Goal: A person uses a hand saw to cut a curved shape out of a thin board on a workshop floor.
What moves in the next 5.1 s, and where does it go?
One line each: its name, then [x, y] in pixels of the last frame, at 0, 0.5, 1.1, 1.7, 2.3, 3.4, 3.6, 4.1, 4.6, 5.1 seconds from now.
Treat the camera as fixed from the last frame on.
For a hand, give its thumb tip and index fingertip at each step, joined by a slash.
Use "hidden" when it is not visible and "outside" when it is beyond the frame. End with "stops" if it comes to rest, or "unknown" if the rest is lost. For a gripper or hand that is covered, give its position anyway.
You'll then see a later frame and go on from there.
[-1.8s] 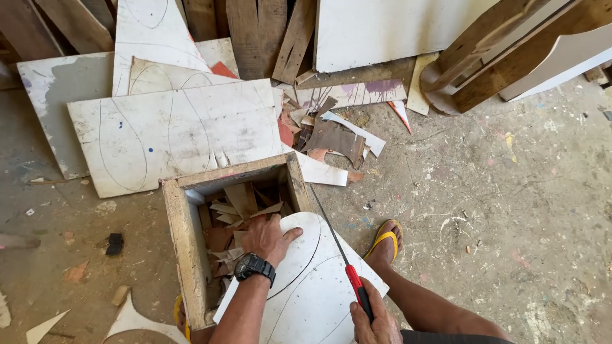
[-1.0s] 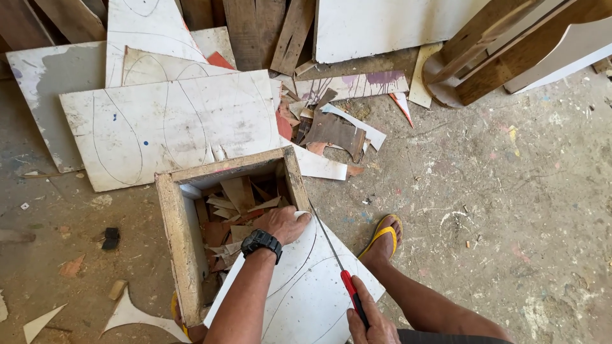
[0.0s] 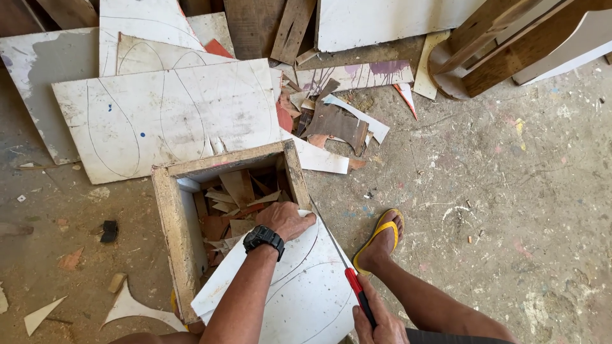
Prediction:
hand saw with red and black handle: [348, 269] [345, 271] [337, 247] [336, 251] [333, 243] [332, 245] [346, 275] [329, 243] [332, 248] [334, 253]
right hand: [359, 308]/[365, 273] [355, 308]/[361, 274] [346, 280]/[343, 248] [344, 284]/[344, 252] [338, 271]/[338, 242] [338, 275]/[340, 248] [354, 311]/[357, 276] [335, 274]/[337, 244] unknown

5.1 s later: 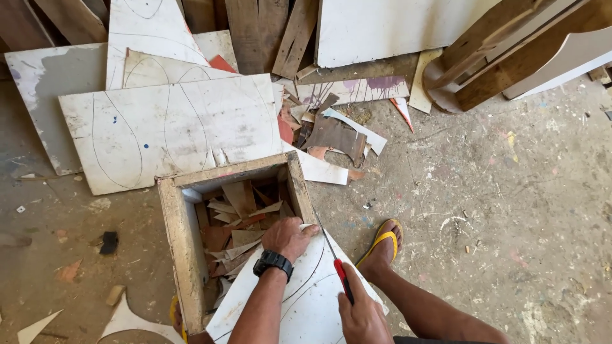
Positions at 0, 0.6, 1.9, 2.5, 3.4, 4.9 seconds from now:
hand saw with red and black handle: [337, 261] [337, 260] [336, 254] [343, 268] [355, 288] [341, 264]
thin white board with drawn curves: [309, 298] [312, 299] [313, 298] [315, 304] [320, 301] [321, 304]
left hand: [316, 226]/[300, 238] [317, 225]/[300, 237] [319, 237]/[300, 238] [318, 236]/[299, 238] [320, 235]/[298, 241] [323, 239]/[303, 241]

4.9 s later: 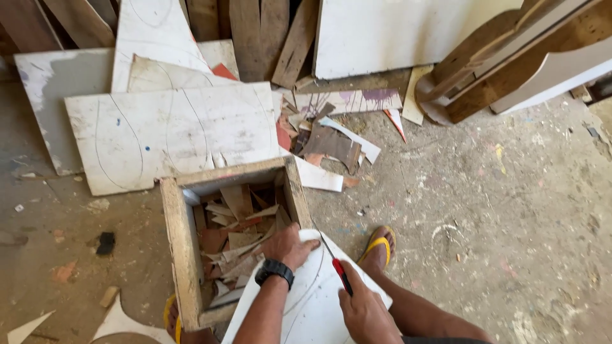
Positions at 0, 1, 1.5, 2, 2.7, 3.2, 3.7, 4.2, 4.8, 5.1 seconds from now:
hand saw with red and black handle: [336, 261] [344, 269] [332, 246] [351, 287] [356, 293] [338, 266] [346, 283] [345, 284] [356, 295] [341, 265]
right hand: [342, 286]/[339, 258] [353, 300]/[351, 271] [339, 276]/[339, 251] [365, 324]/[363, 292] [367, 321]/[366, 292] [348, 296]/[347, 266] [357, 318]/[357, 285] [354, 318]/[357, 287] [362, 324]/[366, 295] [347, 286]/[347, 262]

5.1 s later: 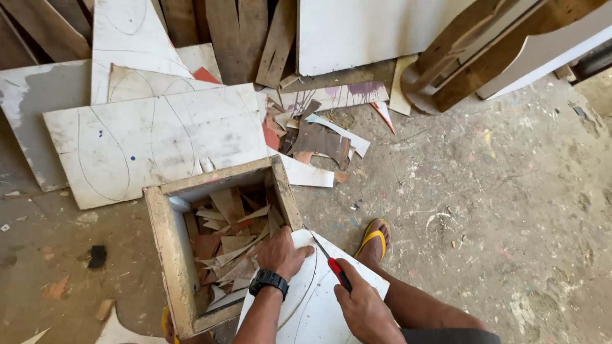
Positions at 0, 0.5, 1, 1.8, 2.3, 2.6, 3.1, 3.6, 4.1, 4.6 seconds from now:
hand saw with red and black handle: [331, 260] [345, 284] [322, 250] [348, 289] [328, 255] [326, 252] [325, 254] [338, 276] [323, 256] [320, 250]
right hand: [337, 280]/[336, 256] [357, 320]/[358, 285] [328, 280]/[329, 252] [359, 319]/[357, 281] [340, 284]/[337, 259] [335, 278]/[332, 254] [332, 282]/[331, 252] [348, 310]/[347, 275] [331, 289]/[330, 259] [331, 278]/[328, 250]

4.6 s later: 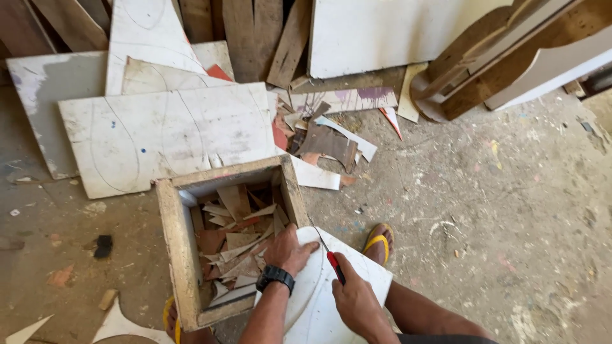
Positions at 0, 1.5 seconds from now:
hand saw with red and black handle: [330, 254] [353, 251]
left hand: [319, 240]/[298, 237] [296, 224]/[299, 237]
right hand: [340, 283]/[338, 255] [346, 286]/[350, 259]

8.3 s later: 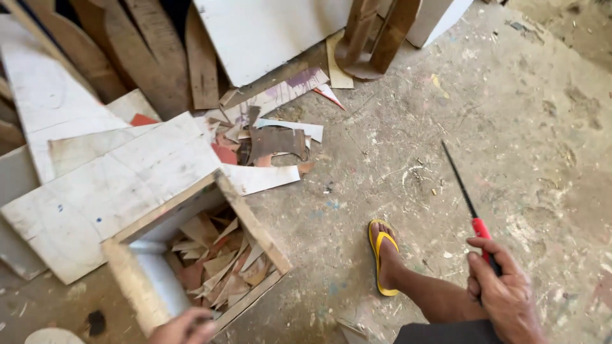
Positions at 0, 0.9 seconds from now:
left hand: [213, 322]/[214, 315] [342, 292]/[337, 294]

